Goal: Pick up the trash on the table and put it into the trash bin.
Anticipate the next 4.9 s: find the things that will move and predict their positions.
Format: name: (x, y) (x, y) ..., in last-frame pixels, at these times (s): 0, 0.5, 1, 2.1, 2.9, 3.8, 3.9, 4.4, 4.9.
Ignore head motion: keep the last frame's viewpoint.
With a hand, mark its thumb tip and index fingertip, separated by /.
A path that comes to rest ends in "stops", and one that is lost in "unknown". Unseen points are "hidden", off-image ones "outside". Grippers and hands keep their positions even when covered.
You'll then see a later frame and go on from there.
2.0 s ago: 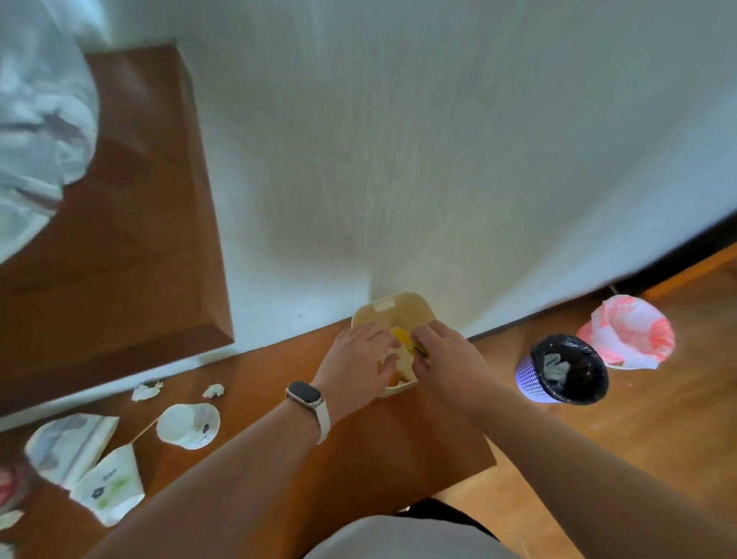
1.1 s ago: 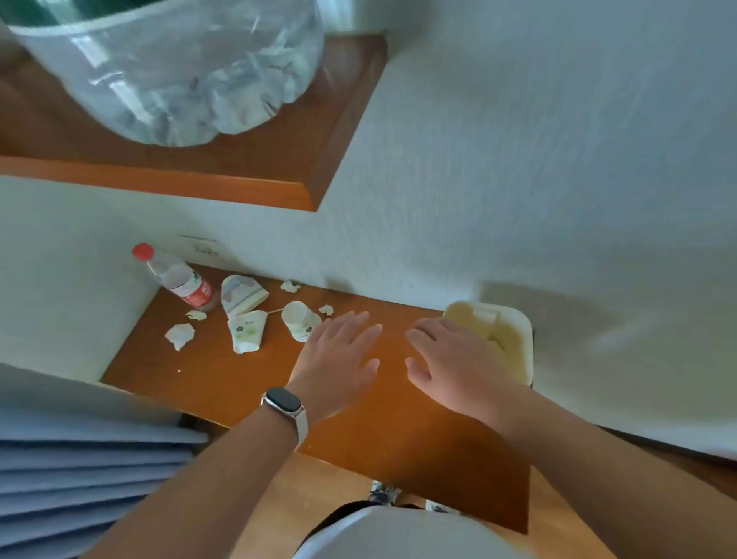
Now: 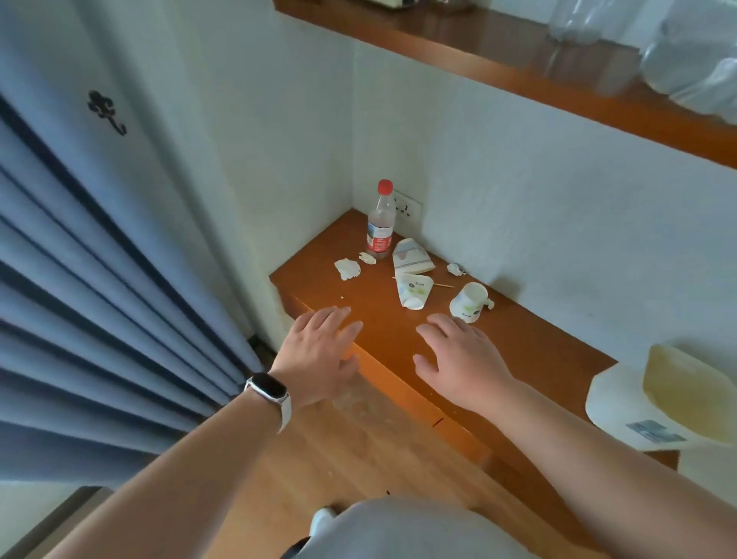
large crumpled white tissue: (347, 269) (347, 269) (347, 269) (351, 276) (377, 272) (555, 383) (583, 403) (645, 411) (700, 396)
flattened paper cup with green print: (413, 290) (413, 290) (413, 290) (411, 288) (420, 290) (606, 435) (635, 461) (726, 499) outside
left hand: (361, 350)/(362, 318) (305, 344)/(307, 316) (327, 304)/(331, 285) (345, 272)/(358, 265) (373, 259)/(376, 264) (553, 372)/(557, 374) (580, 392)/(586, 393) (650, 403)/(657, 401) (700, 383)/(701, 385)
right hand: (417, 353)/(419, 327) (358, 351)/(366, 320) (365, 299)/(370, 280) (398, 289)/(416, 282) (401, 295)/(426, 285) (589, 454)/(639, 449) (621, 483)/(672, 479) (722, 526)/outside outside

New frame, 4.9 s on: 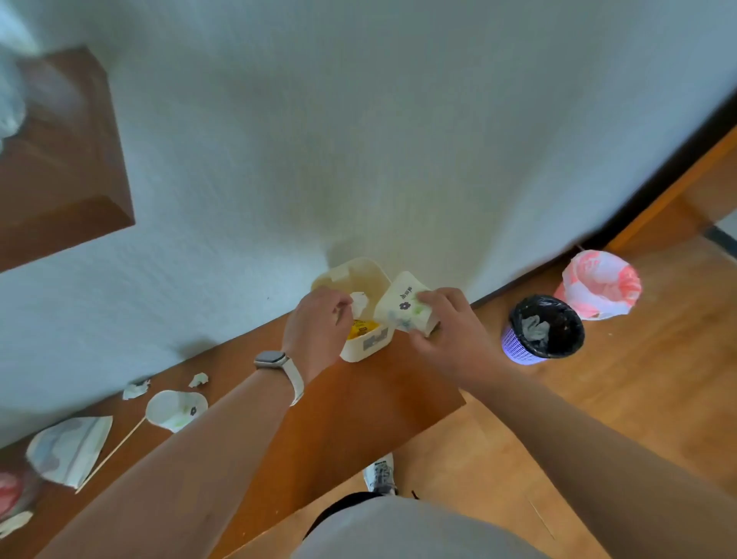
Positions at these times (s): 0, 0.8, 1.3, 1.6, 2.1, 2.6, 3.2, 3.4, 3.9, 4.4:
flattened paper cup with green print: (404, 304) (355, 311) stops
white paper cup: (176, 410) (176, 410) (176, 410) (176, 410) (176, 410) (176, 410) (173, 420) (179, 420) (204, 432) (232, 374)
thin wooden skewer: (112, 454) (112, 454) (112, 454) (112, 454) (112, 454) (112, 454) (112, 454) (124, 441) (140, 465) (201, 391)
left hand: (345, 303)/(349, 300) (331, 308)/(334, 304) (312, 321)/(308, 299) (276, 365)/(246, 339) (211, 444)/(170, 427) (113, 500)/(89, 476) (120, 466)/(109, 442) (110, 465)/(114, 447) (110, 495)/(119, 481) (175, 409)/(182, 416)
right hand: (411, 331)/(418, 296) (365, 315)/(355, 288) (352, 306)/(341, 289) (319, 335)/(299, 317) (261, 388)/(238, 366) (171, 433)/(152, 406) (170, 426)/(150, 405) (175, 425)/(158, 403) (205, 442)/(191, 414) (243, 386)/(230, 352)

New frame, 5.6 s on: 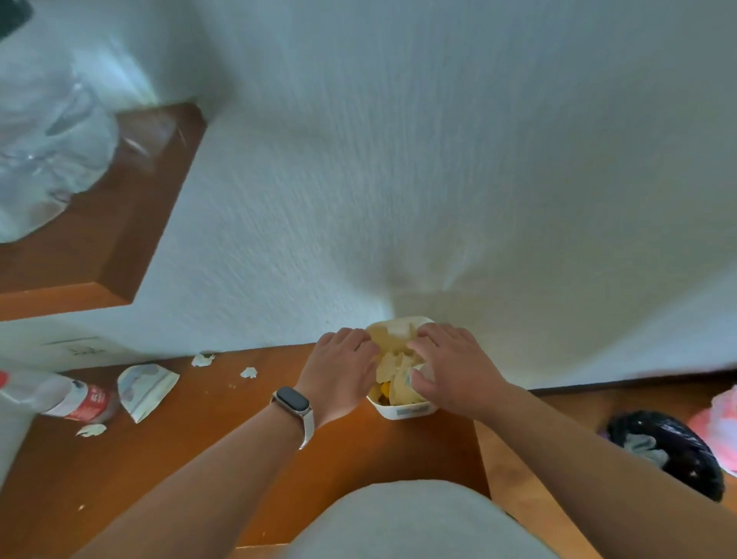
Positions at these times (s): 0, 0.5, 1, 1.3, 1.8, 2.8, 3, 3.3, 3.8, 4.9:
small oblong tissue wad: (91, 430) (91, 430) (91, 430) (91, 430) (83, 434) (137, 441) (180, 420) (291, 382) hidden hidden
tiny white tissue scrap: (249, 372) (249, 372) (249, 372) (249, 372) (248, 381) (233, 407) (251, 393) (343, 358) (426, 349) hidden
left hand: (373, 362)/(374, 355) (287, 390)/(288, 355) (162, 437)/(161, 407) (110, 453)/(107, 430) (89, 448)/(88, 430) (128, 450)/(132, 438) (169, 432)/(175, 418) (276, 392)/(288, 380) (390, 372)/(399, 364) (105, 431)/(107, 404)
right hand: (415, 373)/(415, 355) (319, 381)/(319, 351) (226, 404)/(230, 374) (222, 400)/(219, 373) (242, 403)/(239, 385) (221, 417)/(216, 409) (240, 403)/(232, 396) (339, 372)/(331, 364) (433, 366)/(426, 352) (184, 399)/(185, 375)

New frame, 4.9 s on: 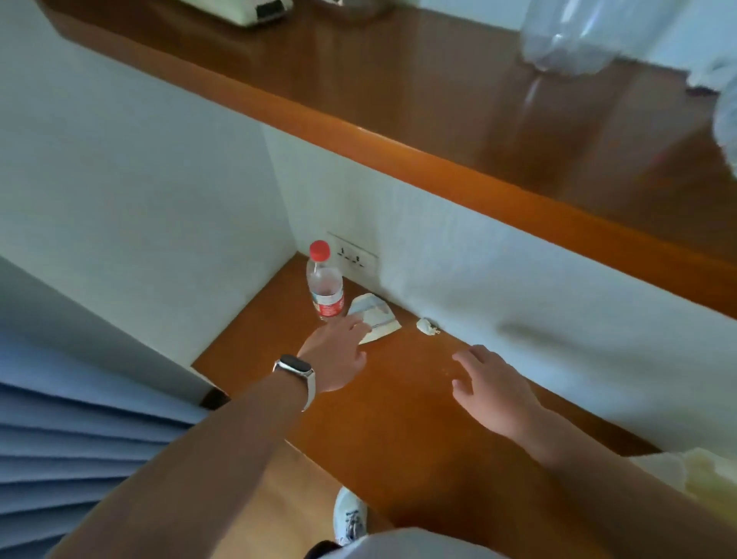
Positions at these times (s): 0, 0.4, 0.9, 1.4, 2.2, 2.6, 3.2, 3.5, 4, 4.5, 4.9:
small round tissue wad: (427, 327) (427, 327) (421, 342) (430, 350) (532, 395) (724, 483) outside outside hidden hidden hidden
flattened striped paper cup: (374, 316) (374, 316) (377, 316) (379, 322) (474, 362) (646, 436) outside outside outside (732, 502) (693, 506)
left hand: (366, 351)/(372, 326) (369, 341)/(368, 310) (372, 321)/(350, 313) (384, 320)/(365, 318) (478, 368)/(467, 355) (658, 439)/(646, 427) outside outside outside outside (736, 548)/(716, 541)
right hand: (451, 375)/(451, 348) (421, 347)/(418, 320) (419, 344)/(414, 326) (428, 349)/(423, 341) (536, 399)/(530, 390) outside/(735, 489) outside outside outside outside (728, 543)/(714, 541)

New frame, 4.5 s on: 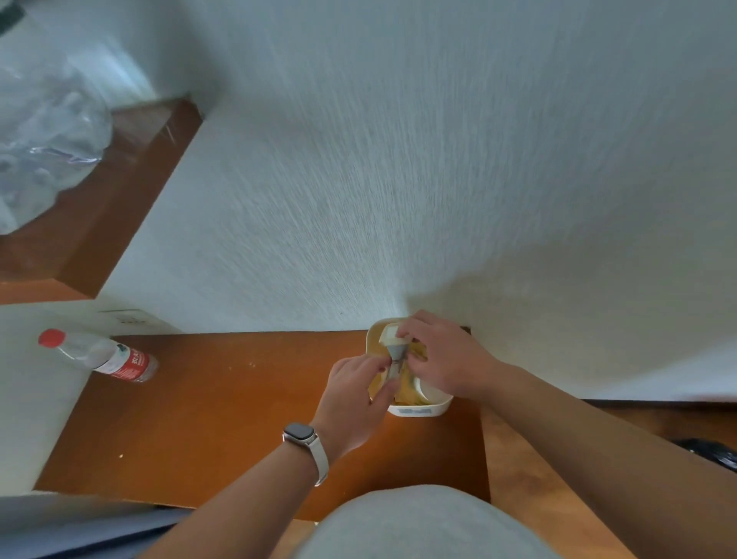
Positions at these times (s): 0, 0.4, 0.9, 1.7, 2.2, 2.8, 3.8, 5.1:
flattened striped paper cup: (394, 348) (382, 366) stops
plastic bottle with red cap: (104, 355) (104, 355) (104, 355) (104, 355) (104, 355) (98, 354) (171, 324) (406, 309)
left hand: (399, 376)/(396, 359) (375, 382)/(373, 384) (343, 374)/(346, 353) (163, 391)/(165, 362) (70, 387)/(54, 369) (80, 351)/(67, 345) (137, 326)/(131, 302) (416, 312)/(404, 275)
right hand: (406, 354)/(398, 339) (386, 381)/(387, 383) (387, 355)/(384, 349) (204, 378)/(217, 346) (113, 389)/(127, 363) (110, 367)/(138, 347) (218, 332)/(226, 332) (445, 322)/(441, 328)

